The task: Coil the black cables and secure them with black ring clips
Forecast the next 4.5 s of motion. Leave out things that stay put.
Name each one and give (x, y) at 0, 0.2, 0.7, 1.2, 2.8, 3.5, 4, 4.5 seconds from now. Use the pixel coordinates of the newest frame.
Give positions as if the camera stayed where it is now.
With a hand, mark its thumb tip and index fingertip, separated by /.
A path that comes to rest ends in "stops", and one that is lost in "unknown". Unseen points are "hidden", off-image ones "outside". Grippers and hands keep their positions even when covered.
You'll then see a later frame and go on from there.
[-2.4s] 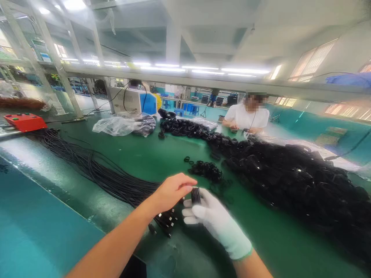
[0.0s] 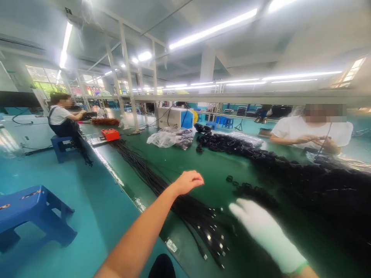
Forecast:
black cable: (203, 184) (226, 186) (268, 245) (326, 241) (282, 249) (270, 256) (256, 261) (251, 255)
left hand: (202, 181)/(203, 184) (218, 176)/(219, 179) (263, 230)/(267, 242) (235, 229)/(234, 236) unknown
right hand: (230, 206)/(233, 205) (239, 214)/(227, 210) (263, 251)/(240, 256) (333, 218)/(313, 203) (286, 229)/(260, 212) (271, 243)/(257, 237) (253, 253)/(239, 241) (255, 232)/(242, 222)

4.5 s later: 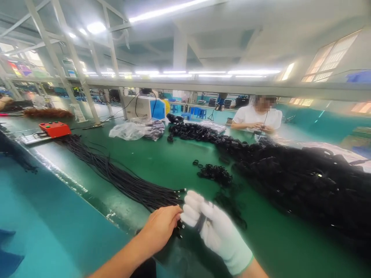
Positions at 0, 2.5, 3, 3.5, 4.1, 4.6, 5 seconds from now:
black cable: (201, 222) hidden hidden (189, 228) (198, 213) (198, 213) (202, 215)

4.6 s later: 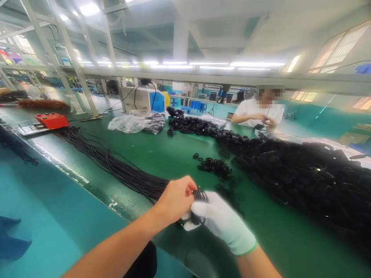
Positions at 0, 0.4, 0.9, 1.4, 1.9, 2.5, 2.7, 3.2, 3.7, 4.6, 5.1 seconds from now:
black cable: (198, 205) (202, 207) (205, 209) (202, 212) (249, 189) (226, 192) (230, 195) (222, 194) (206, 202) (223, 197) (214, 202)
black ring clip: hidden hidden hidden hidden (219, 191) (209, 193) (204, 187) (203, 190) hidden hidden hidden
left hand: (193, 197)/(196, 193) (195, 196)/(198, 194) (194, 200)/(199, 195) (192, 200)/(199, 200) (214, 193)/(216, 193) (211, 190)/(207, 195) (201, 185)/(200, 191) (198, 205)/(206, 196) (206, 225)/(203, 204) (208, 195)/(209, 197) (204, 190)/(217, 192)
right hand: (193, 206)/(185, 205) (196, 202)/(191, 204) (202, 207)/(192, 206) (195, 214)/(190, 211) (246, 179)/(239, 177) (219, 186)/(215, 184) (231, 201)/(217, 192) (212, 202)/(208, 186) (196, 215)/(203, 183) (220, 209)/(212, 192) (220, 189)/(203, 198)

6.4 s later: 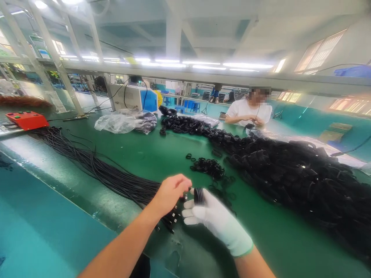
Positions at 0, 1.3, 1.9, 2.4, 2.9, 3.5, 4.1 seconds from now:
black cable: hidden hidden hidden hidden hidden (159, 164) (191, 204)
left hand: (194, 186)/(195, 191) (189, 189)/(196, 184) (182, 183)/(186, 179) (172, 192)/(175, 191) (143, 175)/(144, 172) (156, 163)/(161, 164) (190, 193)/(190, 200)
right hand: (193, 209)/(190, 194) (202, 189)/(187, 195) (198, 200)/(192, 194) (266, 153)/(277, 149) (213, 175)/(215, 166) (184, 177)/(193, 165) (185, 212)/(169, 217)

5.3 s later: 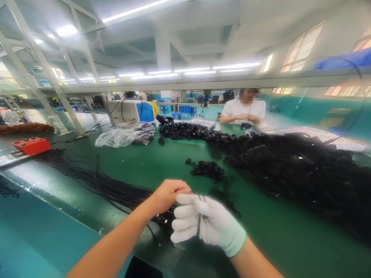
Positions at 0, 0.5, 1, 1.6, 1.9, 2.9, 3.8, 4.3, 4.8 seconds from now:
black cable: (199, 219) (195, 227) (204, 209) (195, 228) (201, 211) (196, 211) (185, 230) (189, 237) (186, 233)
left hand: (187, 194)/(190, 200) (193, 209)/(188, 208) (175, 207)/(176, 214) (191, 210)/(188, 209) (179, 202)/(180, 209) unknown
right hand: (197, 201)/(186, 204) (194, 223)/(175, 222) (206, 188)/(193, 181) (192, 221)/(182, 223) (203, 194)/(194, 191) (197, 194)/(188, 186) (182, 221)/(179, 218) (185, 224)/(177, 230) (182, 221)/(172, 225)

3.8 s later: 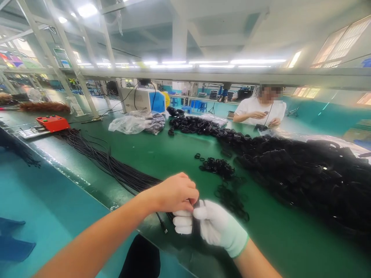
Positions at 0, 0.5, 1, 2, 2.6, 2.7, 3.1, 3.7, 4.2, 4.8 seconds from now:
black cable: (197, 222) (200, 229) (198, 225) (201, 225) (206, 228) (206, 228) (201, 225) (207, 209) (203, 211) (239, 189)
left hand: (196, 210)/(192, 207) (196, 209)/(191, 209) (193, 200)/(195, 203) (192, 216)/(199, 214) (200, 216)/(215, 214) (199, 214)/(213, 216) (193, 209)/(210, 212) (198, 195)/(203, 193) (198, 201)/(199, 200) (216, 195)/(217, 195)
right hand: (195, 212)/(192, 209) (197, 216)/(187, 220) (196, 213)/(185, 215) (200, 239)/(194, 259) (202, 247)/(192, 263) (199, 242)/(187, 259) (229, 208)/(212, 190) (203, 209)/(191, 202) (192, 214)/(191, 217) (237, 181)/(231, 178)

